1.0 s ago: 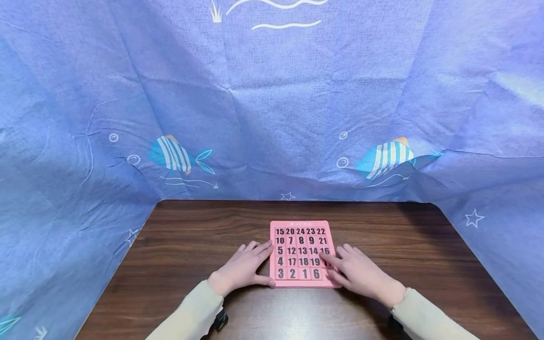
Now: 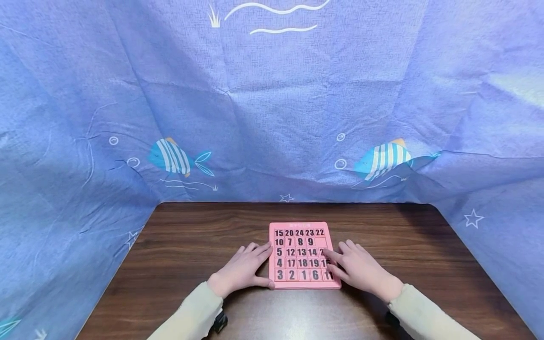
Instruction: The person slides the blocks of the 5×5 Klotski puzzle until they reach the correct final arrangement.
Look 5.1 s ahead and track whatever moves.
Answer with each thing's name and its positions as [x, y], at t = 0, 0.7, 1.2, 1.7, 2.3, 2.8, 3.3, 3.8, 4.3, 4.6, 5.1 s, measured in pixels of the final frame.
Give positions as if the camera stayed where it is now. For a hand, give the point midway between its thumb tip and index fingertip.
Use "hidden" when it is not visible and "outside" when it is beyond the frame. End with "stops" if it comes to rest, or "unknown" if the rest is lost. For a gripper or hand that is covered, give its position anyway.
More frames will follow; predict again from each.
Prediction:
right hand: [325, 261] [323, 251] [318, 247] [320, 244] [307, 242] [310, 243] [298, 242] [298, 242] [293, 242] [283, 242] [293, 242]

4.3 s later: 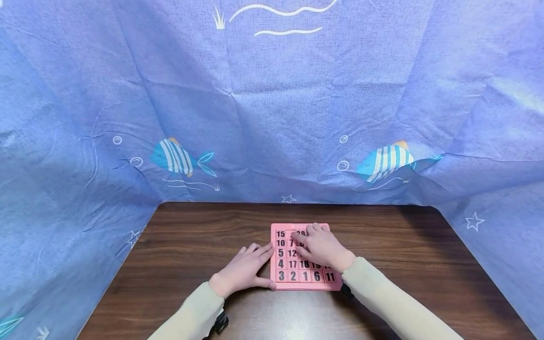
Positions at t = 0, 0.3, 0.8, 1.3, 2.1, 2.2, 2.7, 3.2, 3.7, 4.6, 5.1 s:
pink tile 4: [281, 263] [281, 263] [281, 263] [281, 263] [281, 263] [281, 263] [281, 263] [281, 263] [281, 263] [281, 258] [281, 252]
right hand: [295, 243] [284, 243] [295, 243] [284, 249] [284, 252] [284, 252] [283, 243] [285, 259] [285, 251] [287, 264] [286, 267]

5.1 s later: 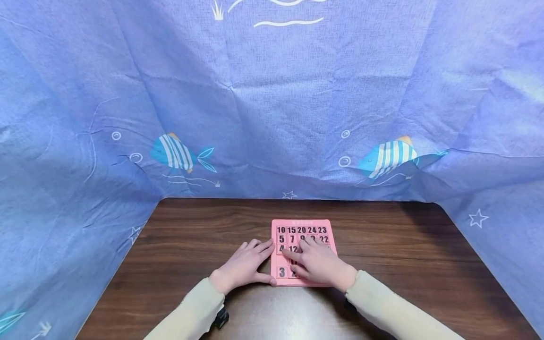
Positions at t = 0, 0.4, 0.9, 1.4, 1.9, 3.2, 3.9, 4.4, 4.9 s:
pink tile 1: [306, 273] [306, 273] [306, 273] [306, 273] [306, 272] [294, 273] stops
pink tile 16: hidden hidden hidden [328, 260] [328, 260] [328, 260] [328, 260] [328, 262] [330, 273]
pink tile 21: hidden [326, 249] [326, 249] [326, 249] [326, 249] [326, 249] [326, 249] [326, 251] [328, 261]
pink tile 3: [282, 272] [282, 266] [282, 260] stops
pink tile 2: [294, 273] [294, 273] [294, 272] [282, 272] stops
right hand: [286, 264] [284, 278] [299, 283] [286, 286] [313, 286] [323, 280] [324, 276] [327, 253] [328, 259]

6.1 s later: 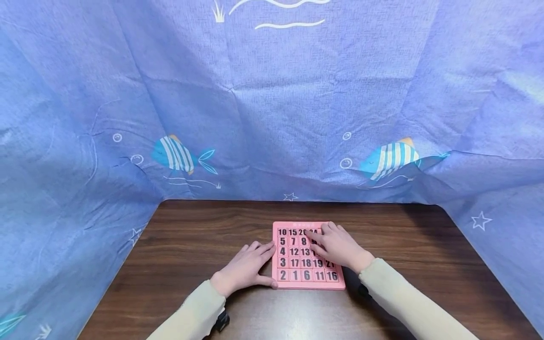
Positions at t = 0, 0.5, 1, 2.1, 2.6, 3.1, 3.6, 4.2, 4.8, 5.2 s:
pink tile 3: [283, 263] [283, 263] [283, 263] [283, 263] [283, 263] [283, 262] [282, 260] [282, 253] stops
pink tile 2: [283, 276] [283, 276] [283, 276] [283, 276] [283, 276] [283, 276] [283, 276] [283, 265] stops
right hand: [310, 242] [321, 242] [292, 243] [287, 247] [287, 257] [289, 269] [289, 269] [290, 275] [311, 283] [303, 287]

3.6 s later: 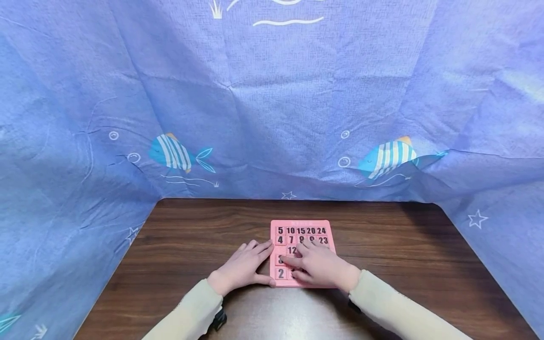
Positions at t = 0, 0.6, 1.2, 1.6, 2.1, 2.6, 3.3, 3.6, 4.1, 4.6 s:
pink tile 1: hidden hidden [293, 273] [283, 273] stops
pink tile 6: hidden hidden [305, 273] [294, 273] stops
pink tile 11: hidden hidden hidden hidden [317, 274] [310, 274] [306, 274] stops
pink tile 16: hidden hidden hidden hidden [329, 274] [322, 274] [317, 274] stops
pink tile 21: [328, 262] [328, 262] [328, 262] [328, 262] [328, 262] [328, 262] [328, 262] [329, 269] [330, 274] [330, 274]
pink tile 22: [326, 250] [326, 250] [326, 250] [326, 250] [326, 250] [326, 250] [326, 251] [327, 257] [328, 262] [328, 262]
pink tile 2: [281, 274] [281, 263] stops
right hand: [287, 268] [288, 274] [309, 281] [301, 285] [328, 284] [329, 285] [329, 255] [330, 260] [328, 254] [325, 246]

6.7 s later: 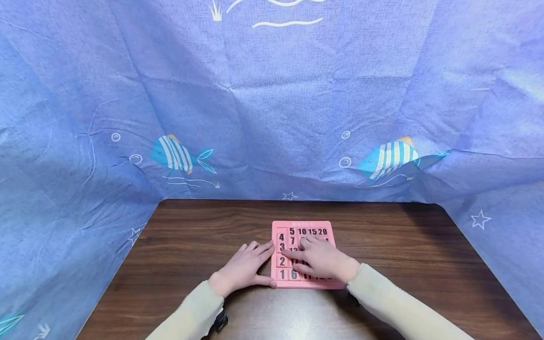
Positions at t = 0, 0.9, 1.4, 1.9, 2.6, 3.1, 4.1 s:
pink tile 1: [283, 274] [282, 273] [282, 262] stops
pink tile 6: [294, 274] [294, 274] [294, 274] [294, 274] [282, 274] stops
pink tile 11: [307, 276] [307, 276] [307, 276] [307, 276] [295, 274] stops
pink tile 16: hidden hidden hidden [318, 275] [306, 274] stops
pink tile 2: [282, 262] [282, 261] [282, 251] stops
right hand: [287, 262] [288, 282] [289, 270] [319, 285] [308, 286] [331, 258] [323, 270]

